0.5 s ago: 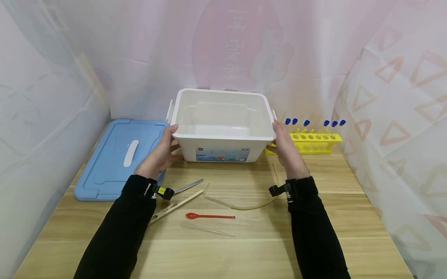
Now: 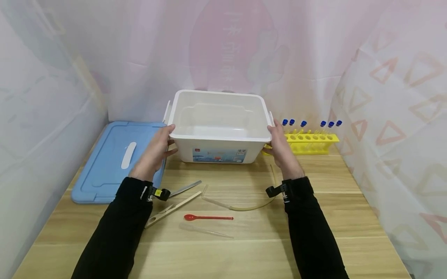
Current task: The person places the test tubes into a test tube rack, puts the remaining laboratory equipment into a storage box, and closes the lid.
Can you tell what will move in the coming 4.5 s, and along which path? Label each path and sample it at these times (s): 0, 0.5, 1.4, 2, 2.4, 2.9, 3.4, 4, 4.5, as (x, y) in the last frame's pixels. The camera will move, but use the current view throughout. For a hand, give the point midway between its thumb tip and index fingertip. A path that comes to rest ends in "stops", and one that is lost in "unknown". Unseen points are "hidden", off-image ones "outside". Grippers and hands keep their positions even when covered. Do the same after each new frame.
metal tweezers: (184, 189) (184, 189) (184, 189) (184, 189) (188, 188) (189, 185) (192, 175) (190, 152) (196, 131)
left hand: (168, 124) (157, 118) (193, 155) (183, 181) (178, 190) (180, 186) (184, 176) (184, 155) (184, 138)

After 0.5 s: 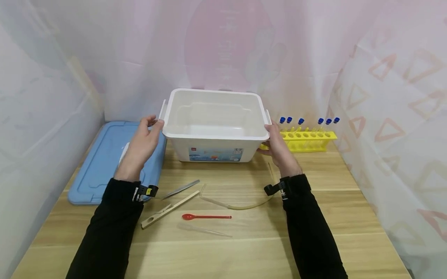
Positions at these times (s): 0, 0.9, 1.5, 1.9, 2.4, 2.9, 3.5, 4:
metal tweezers: (181, 189) (181, 189) (181, 189) (184, 187) (186, 185) (189, 174) (186, 151) (191, 130)
left hand: (152, 117) (189, 154) (180, 181) (175, 190) (177, 186) (180, 176) (180, 154) (179, 137)

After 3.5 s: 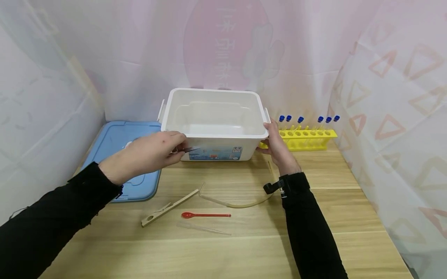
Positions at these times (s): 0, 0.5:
metal tweezers: (185, 150) (190, 129)
left hand: (179, 154) (177, 136)

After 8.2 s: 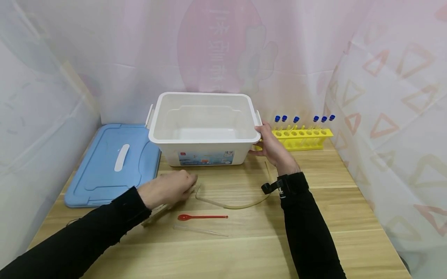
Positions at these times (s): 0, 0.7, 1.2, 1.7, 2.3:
wooden test tube clamp: (167, 205) (172, 186) (175, 169) (174, 142) (163, 121)
left hand: (185, 189) (192, 170) (193, 155) (187, 128) (174, 106)

